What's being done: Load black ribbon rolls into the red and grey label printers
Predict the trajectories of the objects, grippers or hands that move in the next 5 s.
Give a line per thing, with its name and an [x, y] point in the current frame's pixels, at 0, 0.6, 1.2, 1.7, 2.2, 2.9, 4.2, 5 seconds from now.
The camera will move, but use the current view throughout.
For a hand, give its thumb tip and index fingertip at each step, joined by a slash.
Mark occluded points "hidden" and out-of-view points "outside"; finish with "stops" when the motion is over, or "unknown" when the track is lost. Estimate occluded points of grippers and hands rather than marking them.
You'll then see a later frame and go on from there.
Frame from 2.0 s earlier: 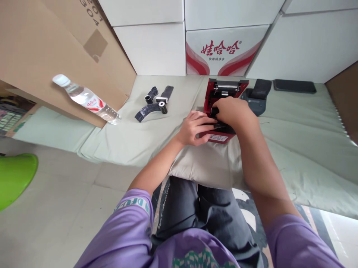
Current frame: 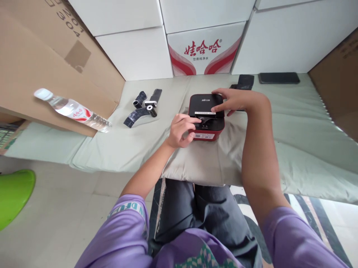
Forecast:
red label printer: [207, 117] [207, 117] [205, 113] [201, 76] [201, 78] [200, 82] stops
grey label printer: [241, 87] [241, 87] [241, 87] [241, 87] [241, 87] [228, 107] [202, 126] [202, 127]
black ribbon roll: [246, 82] [246, 82] [246, 82] [246, 82] [240, 87] [233, 93] [206, 110] [206, 110]
black ribbon roll: [206, 120] [207, 113] [207, 109] [202, 66] [201, 71] stops
left hand: [194, 134]/[196, 128] [193, 124]/[195, 118] [200, 125]/[189, 103] [195, 82]/[193, 70] unknown
right hand: [208, 112]/[208, 97] [209, 112]/[206, 99] [203, 132]/[211, 97] [197, 91]/[206, 69] unknown

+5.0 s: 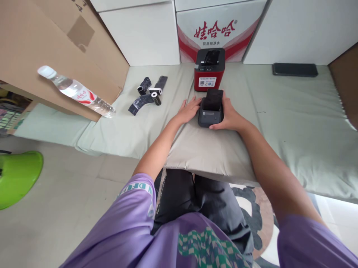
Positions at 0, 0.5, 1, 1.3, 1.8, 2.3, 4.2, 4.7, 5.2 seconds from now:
grey label printer: [211, 112] [211, 113] [211, 113] [210, 113] [207, 113] [211, 115] [214, 105] stops
black ribbon roll: [213, 100] [213, 100] [214, 99] [214, 99] [214, 100] [218, 102] [174, 83] [169, 96] [167, 97]
left hand: [199, 107]/[205, 100] [200, 106]/[205, 101] [199, 105]/[203, 102] [198, 105]/[201, 103] [194, 100]/[202, 102] [199, 97]/[206, 102] [202, 104]/[202, 106] unknown
right hand: [207, 131]/[217, 91] [209, 129]/[219, 89] [209, 129]/[219, 88] [209, 130]/[221, 86] [212, 119]/[216, 89] [226, 97]/[223, 97] [171, 83]/[171, 80] [174, 100]/[172, 92] [153, 99]/[153, 96]

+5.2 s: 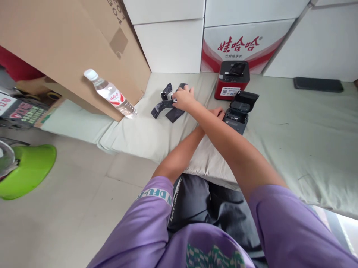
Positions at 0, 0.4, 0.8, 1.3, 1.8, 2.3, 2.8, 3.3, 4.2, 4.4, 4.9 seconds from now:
grey label printer: [238, 115] [238, 115] [238, 115] [234, 119] [233, 121] [234, 121] [233, 123] [234, 121] [232, 122] [234, 120] [232, 123]
black ribbon roll with printed tail: [171, 103] [174, 102] [179, 94] [275, 89] [242, 111] [239, 116] [239, 117] [239, 119] [240, 121] [250, 122] [250, 122]
right hand: [174, 104]/[173, 101] [175, 102]/[173, 99] [174, 89]/[173, 76] [258, 86]/[262, 81] [238, 114]/[237, 106] [234, 117]/[238, 112] [236, 116]/[235, 111] [235, 117]/[237, 114] [233, 113]/[234, 120] [254, 100]/[251, 95] [239, 109]/[240, 110]

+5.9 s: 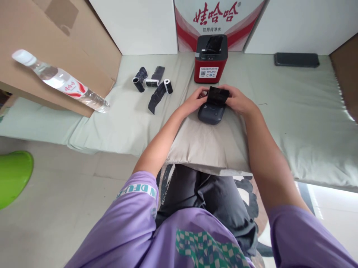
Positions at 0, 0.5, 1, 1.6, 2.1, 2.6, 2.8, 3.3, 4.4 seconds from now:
red label printer: [211, 59] [211, 59] [211, 59] [211, 59] [211, 59] [212, 59] [214, 59] [214, 92] [212, 94]
grey label printer: [212, 109] [213, 108] [212, 109] [233, 87] [250, 70] stops
black ribbon roll with printed tail: [218, 96] [218, 96] [219, 96] [244, 72] [264, 53] stops
black ribbon roll: [214, 44] [214, 44] [214, 44] [214, 44] [214, 44] [214, 45] [217, 43] [217, 82] [215, 89]
left hand: [212, 95]/[212, 93] [208, 94]/[211, 91] [207, 93]/[211, 90] [206, 92]/[211, 94] [204, 90]/[210, 95] [199, 53]/[201, 52] [206, 59]/[208, 52] [206, 97]/[207, 85] [199, 91]/[202, 77]
right hand: [210, 97]/[212, 93] [221, 91]/[223, 90] [203, 116]/[220, 106] unknown

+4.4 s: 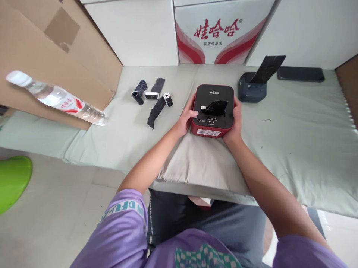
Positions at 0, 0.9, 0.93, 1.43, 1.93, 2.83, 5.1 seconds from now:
black ribbon roll: [215, 108] [216, 107] [216, 107] [216, 107] [216, 107] [216, 107] [130, 57]
left hand: [199, 108]/[202, 93] [198, 109]/[201, 91] [198, 110]/[201, 91] [199, 110]/[202, 92] [197, 113]/[201, 92] [196, 111]/[201, 94] [140, 51]/[137, 60]

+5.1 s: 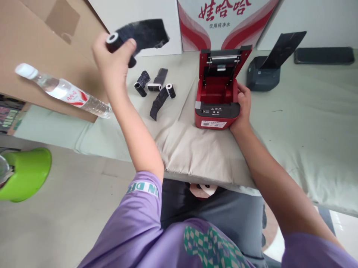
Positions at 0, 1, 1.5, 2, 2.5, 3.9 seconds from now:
black ribbon roll: [167, 92] [167, 92] [167, 92] [167, 92] [166, 87] [216, 96]
black ribbon roll: [128, 41] [158, 75] [167, 83] [169, 82] [174, 82] [174, 82]
left hand: [139, 37]/[138, 48] [183, 79]/[169, 86] [167, 82]/[166, 85] unknown

